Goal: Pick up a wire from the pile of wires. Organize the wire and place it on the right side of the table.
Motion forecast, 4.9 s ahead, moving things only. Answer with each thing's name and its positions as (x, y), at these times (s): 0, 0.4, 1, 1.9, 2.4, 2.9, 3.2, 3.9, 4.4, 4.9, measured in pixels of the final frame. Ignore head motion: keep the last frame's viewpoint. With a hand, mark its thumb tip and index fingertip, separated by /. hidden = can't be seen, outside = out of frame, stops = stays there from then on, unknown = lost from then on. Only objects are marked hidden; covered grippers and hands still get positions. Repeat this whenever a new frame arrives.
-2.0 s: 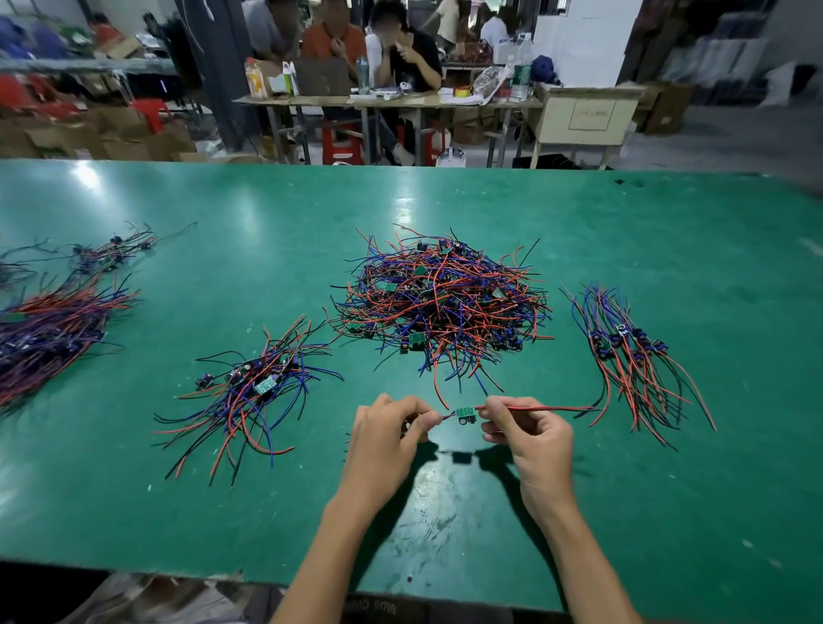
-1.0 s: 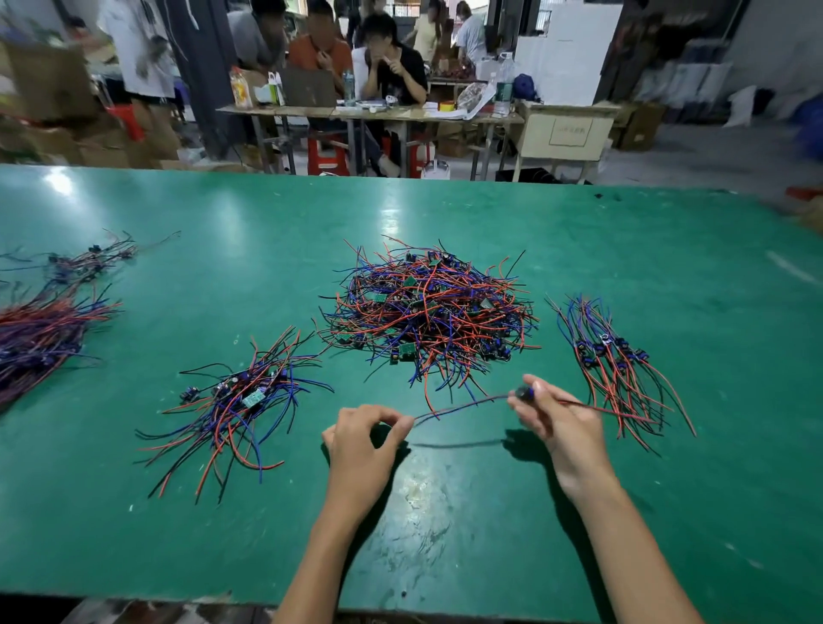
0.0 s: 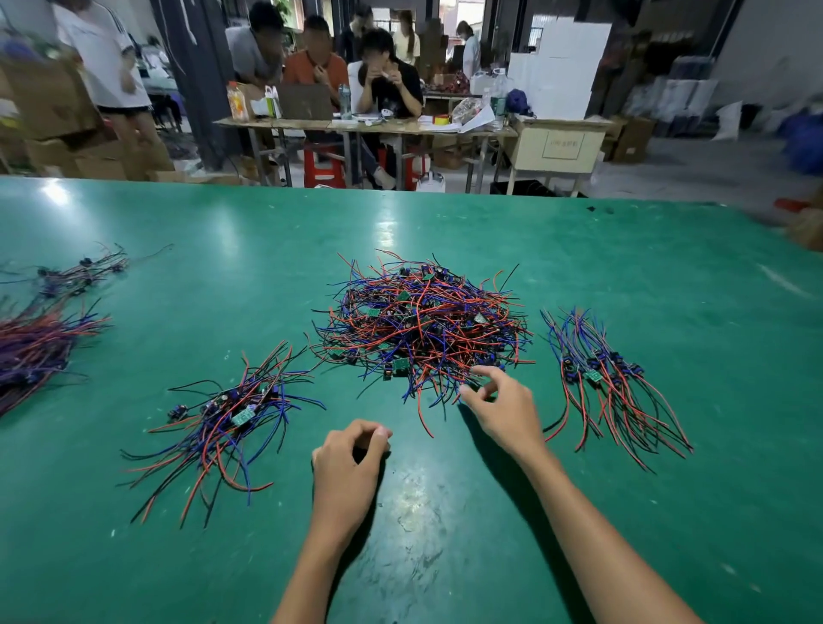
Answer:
wire with small circuit board: (401, 367) (401, 367) (416, 423) (440, 415) (455, 422) (457, 450) (460, 462) (445, 478) (455, 490) (425, 448)
left hand: (381, 428)/(389, 429) (381, 429)/(388, 434) (423, 438)/(409, 424) (435, 424)/(429, 417) (415, 455)/(421, 450) (449, 422)/(465, 431) (461, 438)/(471, 430) (449, 450)/(464, 468) (463, 473)/(470, 491) (428, 428)/(443, 429)
right hand: (460, 386)/(467, 375) (458, 395)/(461, 404) (445, 440)/(441, 437) (451, 418)/(441, 417) (474, 419)/(469, 413) (466, 430)/(457, 425) (462, 431)/(454, 434) (453, 436)/(442, 443) (495, 411)/(477, 412) (459, 424)/(457, 413)

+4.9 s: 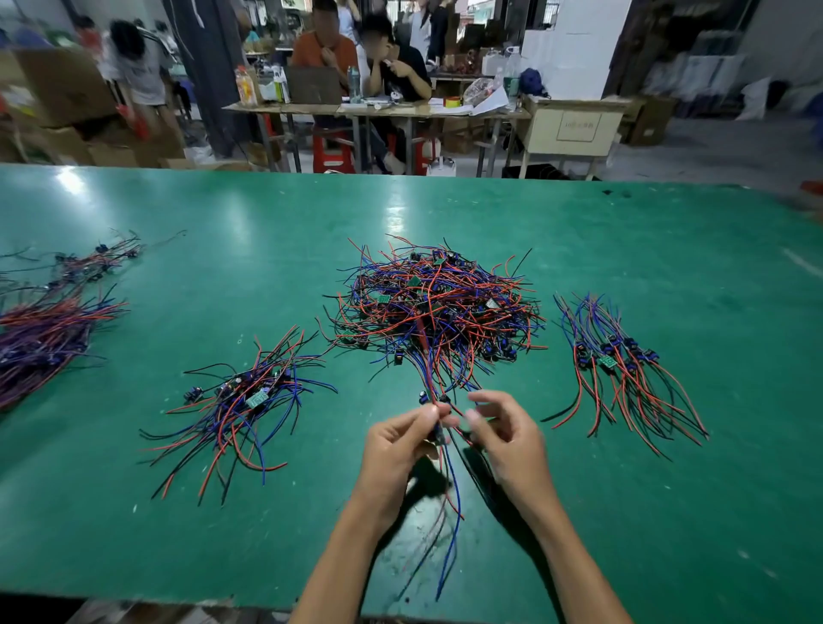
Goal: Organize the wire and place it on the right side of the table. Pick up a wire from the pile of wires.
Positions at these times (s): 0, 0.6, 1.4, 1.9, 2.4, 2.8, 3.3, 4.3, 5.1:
wire with small circuit board: (436, 431) (466, 411) (465, 441) (459, 439) (454, 450) (454, 460) (464, 448) (476, 426) (603, 340)
left hand: (439, 412)/(455, 412) (427, 405)/(431, 403) (464, 419)/(476, 417) (465, 421)/(475, 429) (476, 434)/(480, 441) (482, 448)/(483, 461) (454, 428)/(461, 409) (449, 431)/(455, 420) (414, 406)/(424, 404)
right hand: (471, 408)/(468, 397) (484, 401)/(475, 410) (467, 412)/(466, 421) (469, 413)/(449, 412) (507, 402)/(486, 400) (535, 397)/(523, 391) (489, 409)/(486, 412) (499, 412)/(498, 392) (571, 310)/(591, 309)

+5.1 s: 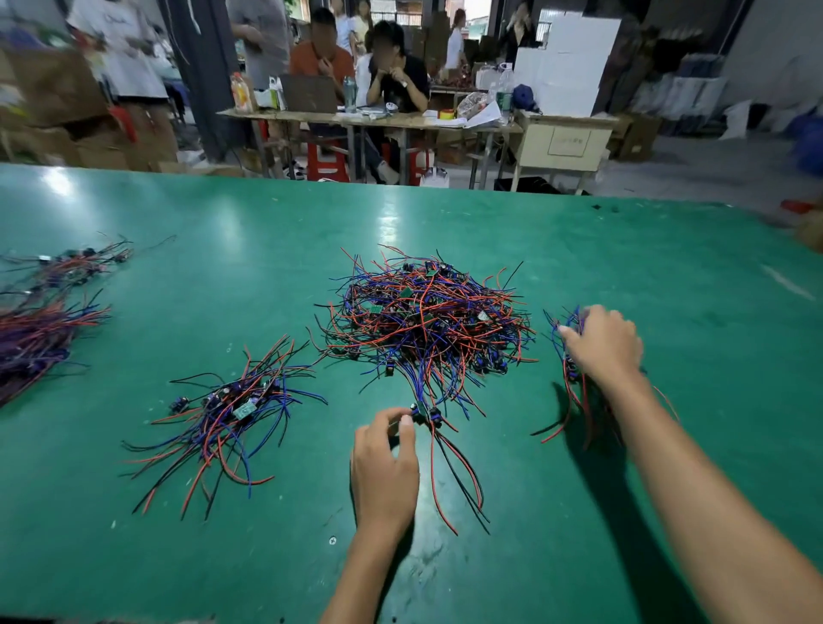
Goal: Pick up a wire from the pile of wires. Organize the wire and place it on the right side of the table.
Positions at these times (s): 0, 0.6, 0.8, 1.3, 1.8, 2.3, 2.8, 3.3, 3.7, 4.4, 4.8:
wire with small circuit board: (435, 417) (448, 412) (430, 433) (414, 417) (442, 431) (451, 424) (452, 439) (453, 440) (443, 447) (442, 451) (438, 453)
left hand: (405, 418)/(415, 416) (410, 416)/(423, 424) (420, 417)/(434, 426) (394, 417)/(393, 415) (429, 442)/(427, 445) (373, 412)/(373, 432) (457, 420)/(461, 408) (446, 434)/(457, 419) (452, 432)/(457, 438) (456, 437)/(460, 440) (455, 439)/(459, 448)
right hand: (560, 323)/(580, 323) (438, 426)/(448, 402) (426, 449)/(428, 416) (479, 414)/(454, 408) (455, 423)/(439, 418) (464, 420)/(462, 402) (457, 422)/(454, 404) (460, 419)/(457, 406) (459, 425)/(461, 415) (468, 423)/(448, 425) (483, 407)/(462, 400)

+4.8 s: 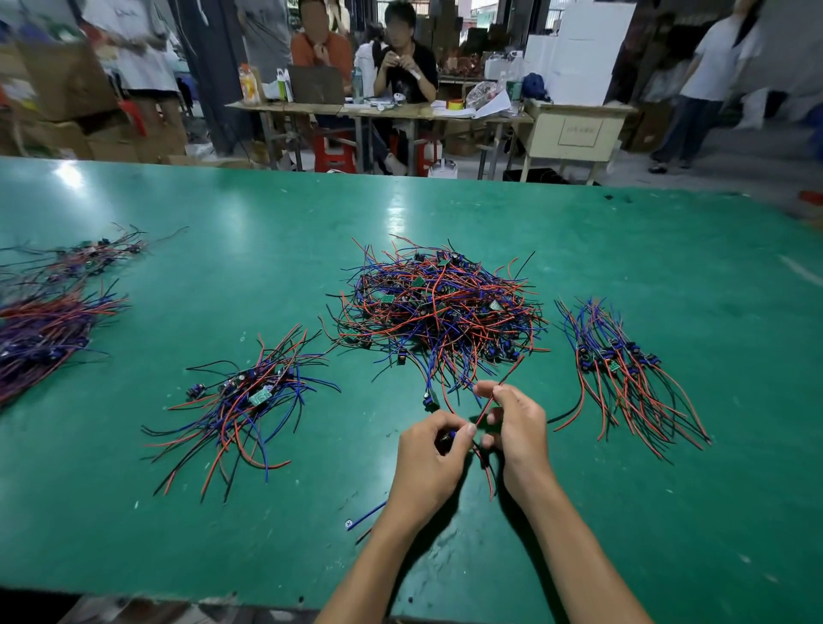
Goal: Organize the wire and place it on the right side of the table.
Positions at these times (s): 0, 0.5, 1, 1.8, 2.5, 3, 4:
wire with small circuit board: (453, 440) (451, 435) (468, 431) (472, 404) (465, 423) (463, 427) (460, 437)
left hand: (469, 426)/(473, 435) (469, 425)/(474, 429) (468, 422)/(480, 431) (428, 392)/(426, 399) (468, 411)/(473, 398) (468, 415)/(480, 420) (481, 426)/(486, 433)
right hand: (496, 395)/(475, 388) (491, 386)/(472, 390) (481, 398)/(464, 396) (487, 398)/(475, 408) (469, 406)/(469, 405) (468, 408)/(459, 409) (532, 369)/(517, 364)

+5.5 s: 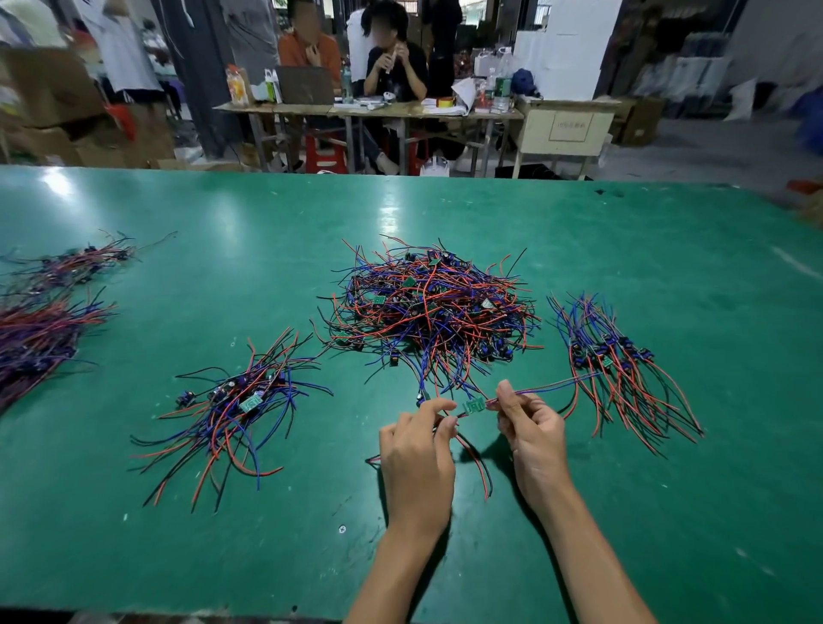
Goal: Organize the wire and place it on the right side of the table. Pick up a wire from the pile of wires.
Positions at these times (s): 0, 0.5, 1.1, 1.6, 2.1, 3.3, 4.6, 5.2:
wire with small circuit board: (476, 404) (599, 344) hidden hidden hidden hidden hidden hidden
wire with small circuit board: (423, 400) (428, 408) (433, 418) (453, 412) (430, 394) (456, 450) (427, 414) (477, 409)
left hand: (451, 418)/(455, 404) (443, 412)/(447, 402) (419, 423)/(407, 385) (434, 400)/(448, 409) (414, 401)/(414, 397) (459, 434)/(471, 434) (417, 400)/(423, 401) (459, 425)/(455, 432)
right hand: (501, 384)/(500, 402) (608, 306)/(581, 310) (439, 426)/(444, 423) (458, 420)/(452, 430) (482, 425)/(454, 388) (463, 420)/(451, 415) (433, 425)/(438, 407) (485, 393)/(477, 393)

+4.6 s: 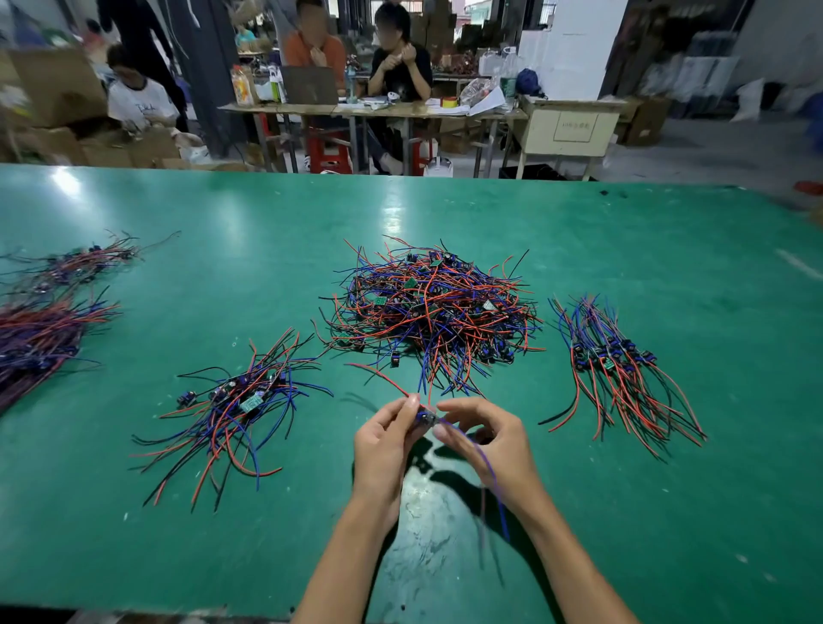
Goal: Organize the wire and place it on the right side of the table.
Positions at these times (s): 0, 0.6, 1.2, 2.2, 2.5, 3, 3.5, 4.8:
wire with small circuit board: (426, 417) (475, 411) (454, 435) (448, 455) (455, 470) (458, 481) (465, 434) (602, 334)
left hand: (416, 402)/(423, 403) (458, 427)/(455, 434) (460, 425)/(469, 419) (455, 436)/(472, 453) (469, 457)/(480, 472) (471, 471)/(484, 485) (442, 438)/(439, 409) (395, 404)/(405, 400)
right hand: (432, 427)/(437, 410) (485, 396)/(477, 396) (459, 418)/(459, 417) (457, 419)/(443, 427) (484, 405)/(466, 408) (520, 397)/(502, 401) (503, 398)/(484, 410) (595, 297)/(604, 301)

